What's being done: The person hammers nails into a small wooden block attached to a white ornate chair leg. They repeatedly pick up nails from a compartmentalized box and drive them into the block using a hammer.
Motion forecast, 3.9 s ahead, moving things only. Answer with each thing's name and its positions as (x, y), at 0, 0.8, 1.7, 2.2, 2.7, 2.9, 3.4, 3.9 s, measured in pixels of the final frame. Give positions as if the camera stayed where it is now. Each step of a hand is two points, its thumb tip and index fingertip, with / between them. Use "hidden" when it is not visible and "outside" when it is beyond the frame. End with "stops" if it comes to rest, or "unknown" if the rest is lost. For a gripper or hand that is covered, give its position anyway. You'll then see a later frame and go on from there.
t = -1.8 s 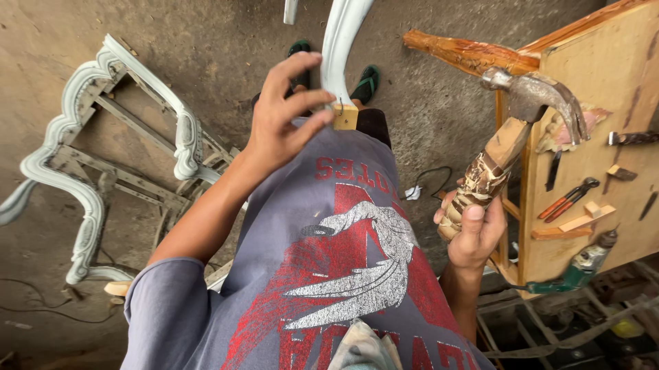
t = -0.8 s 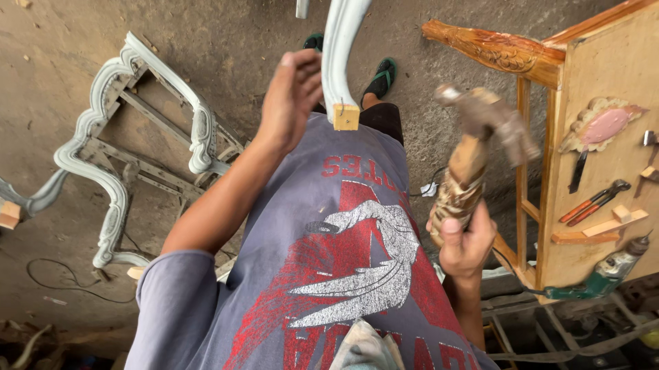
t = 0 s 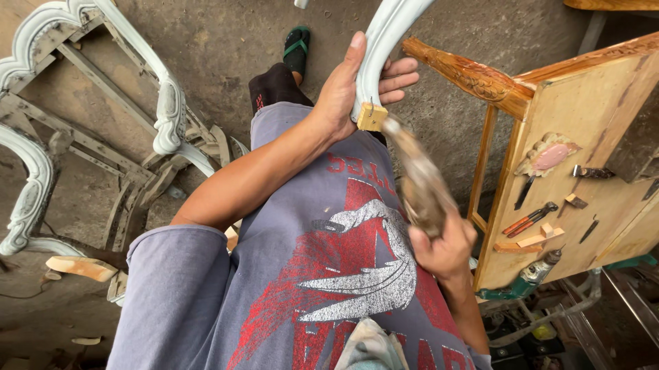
claw hammer with wrapped wooden handle: (420, 180) (479, 165) (451, 157) (448, 159) (451, 157) (461, 157) (463, 159) (417, 172)
bent thin nail: (366, 102) (366, 102) (367, 107) (370, 104) (371, 95) (339, 42) hidden hidden
left hand: (351, 38)/(399, 47) (355, 148)/(363, 68) (364, 131)/(372, 99) (367, 128)/(374, 100) (369, 92)/(368, 83) (330, 37)/(329, 33) (352, 97)/(360, 96) (371, 22)/(393, 55)
right hand: (411, 218)/(430, 192) (455, 219)/(448, 194) (436, 211)/(433, 194) (436, 210)/(433, 196) (441, 209)/(438, 195) (447, 209)/(438, 198) (452, 204)/(438, 189) (411, 218)/(421, 194)

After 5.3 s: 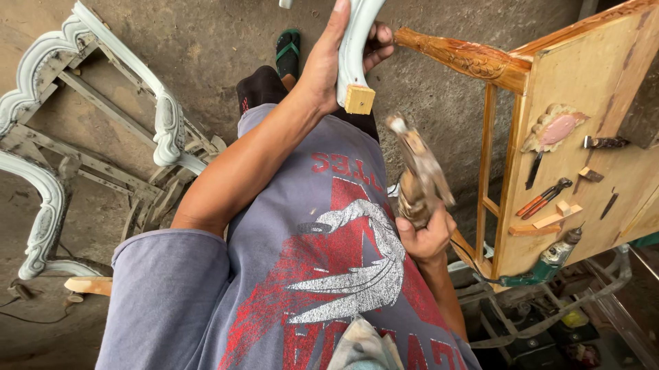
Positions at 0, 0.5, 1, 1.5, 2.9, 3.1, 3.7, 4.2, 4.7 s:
claw hammer with wrapped wooden handle: (416, 177) (432, 181) (423, 150) (416, 144) (488, 165) (511, 178) (504, 215) (502, 253) (509, 232)
left hand: (335, 4)/(380, 28) (338, 6)/(377, 30) (346, 70)/(362, 66) (356, 110)/(358, 87) (311, 86)/(319, 71) (288, 80)/(289, 72) (328, 102)/(320, 103) (544, 159)/(537, 154) (549, 158)/(548, 152)
right hand: (399, 221)/(426, 190) (408, 218)/(428, 192) (422, 200)/(413, 188) (420, 195)/(412, 176) (464, 208)/(455, 189) (479, 217)/(468, 201) (479, 242)/(471, 233) (482, 268)/(476, 259) (493, 247)/(485, 245)

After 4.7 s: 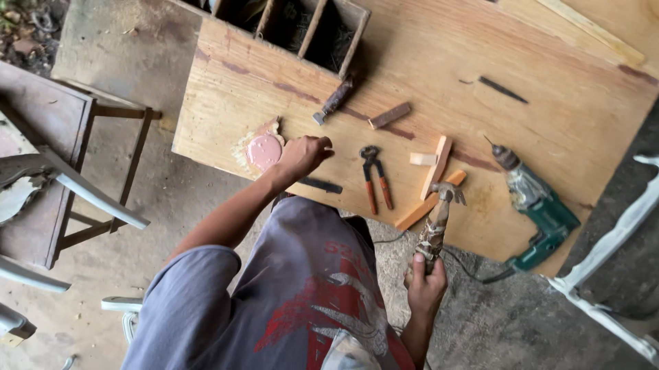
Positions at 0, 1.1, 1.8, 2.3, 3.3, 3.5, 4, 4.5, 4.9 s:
claw hammer with wrapped wooden handle: (437, 221) (449, 178) (453, 181) (401, 179) (182, 300) (139, 318) (85, 320) (85, 353) (92, 349)
small straight nail: hidden hidden hidden (242, 233) outside outside hidden hidden hidden
left hand: (330, 154)/(326, 151) (297, 24)/(296, 26) (284, 76)/(286, 62) (208, 232)/(213, 213) outside/(92, 369) (82, 366)/(73, 366) (79, 349)/(68, 351) (87, 332)/(77, 333) (86, 332)/(77, 332)
right hand: (420, 259)/(418, 261) (436, 216)/(437, 220) (444, 224)/(443, 223) (414, 220)/(413, 215) (212, 329)/(224, 316) (162, 346)/(178, 329) (107, 356)/(127, 335) outside/(110, 364) outside/(112, 356)

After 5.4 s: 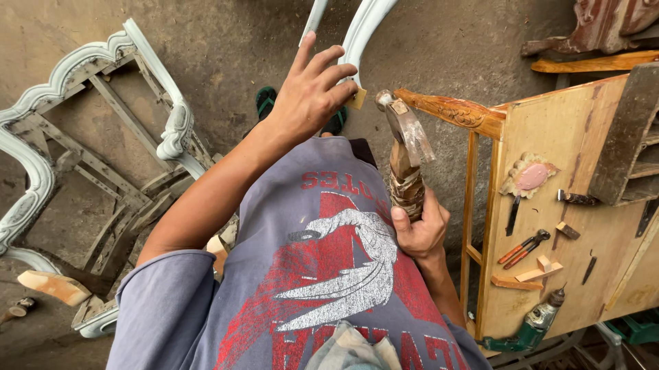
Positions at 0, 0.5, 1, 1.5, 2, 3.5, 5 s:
claw hammer with wrapped wooden handle: (405, 156) (421, 159) (401, 161) (436, 189) (473, 170) (498, 293) (525, 291)
left hand: (348, 93)/(354, 85) (346, 91)/(353, 76) (348, 27)/(382, 30) (353, 19)/(388, 20) (370, 42)/(400, 46) (617, 175)/(617, 170) outside
right hand: (396, 209)/(410, 186) (402, 209)/(416, 185) (389, 210)/(411, 190) (386, 207)/(409, 186) (436, 213)/(437, 195) (478, 302)/(471, 294) (508, 301)/(498, 292)

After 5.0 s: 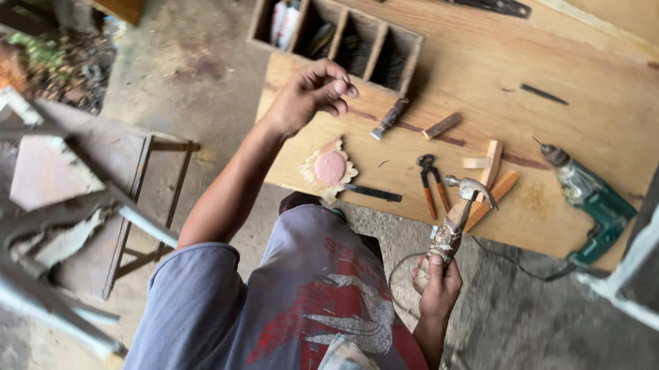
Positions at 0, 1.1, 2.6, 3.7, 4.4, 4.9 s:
claw hammer with wrapped wooden handle: (455, 220) (176, 294) (142, 335) (160, 318) (160, 327) (135, 341)
small straight nail: (348, 85) (141, 304) (157, 283) (165, 281) stops
left hand: (342, 83)/(344, 83) (115, 328)/(106, 328) (131, 310)/(123, 307) (143, 318)/(117, 311) (118, 278)/(135, 250) (114, 275)/(129, 248)
right hand: (437, 256)/(430, 252) (197, 339)/(210, 327) outside/(160, 341) (169, 362)/(189, 333) (164, 368)/(182, 335) outside/(154, 341)

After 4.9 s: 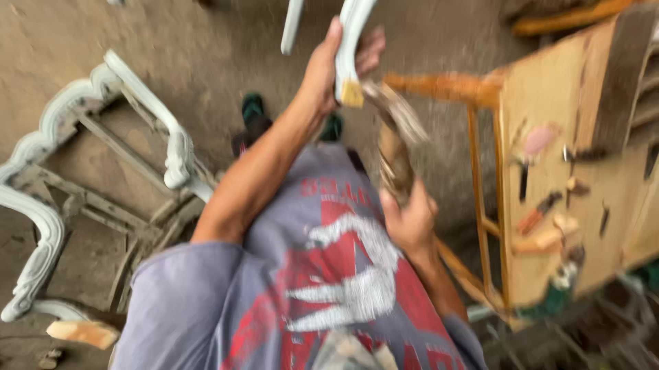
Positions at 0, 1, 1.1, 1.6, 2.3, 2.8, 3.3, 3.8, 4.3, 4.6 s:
claw hammer with wrapped wooden handle: (394, 144) (454, 168) (479, 172) (457, 136) (408, 137) (486, 187) (392, 134) (460, 172) (431, 151) (421, 152)
left hand: (340, 12)/(375, 7) (335, 12)/(369, 5) (339, 18)/(375, 14) (370, 66)/(374, 33) (331, 29)/(374, 27) (335, 41)/(370, 30) (338, 37)/(370, 26) (343, 36)/(370, 27) (342, 34)/(368, 25) (344, 31)/(375, 28)
right hand: (386, 185)/(409, 164) (400, 193)/(420, 175) (427, 203)/(437, 182) (434, 180)/(434, 172) (400, 181)/(417, 166) (417, 208)/(436, 184) (388, 183)/(407, 168) (407, 207)/(427, 186) (401, 200)/(425, 175) (396, 191)/(424, 165)

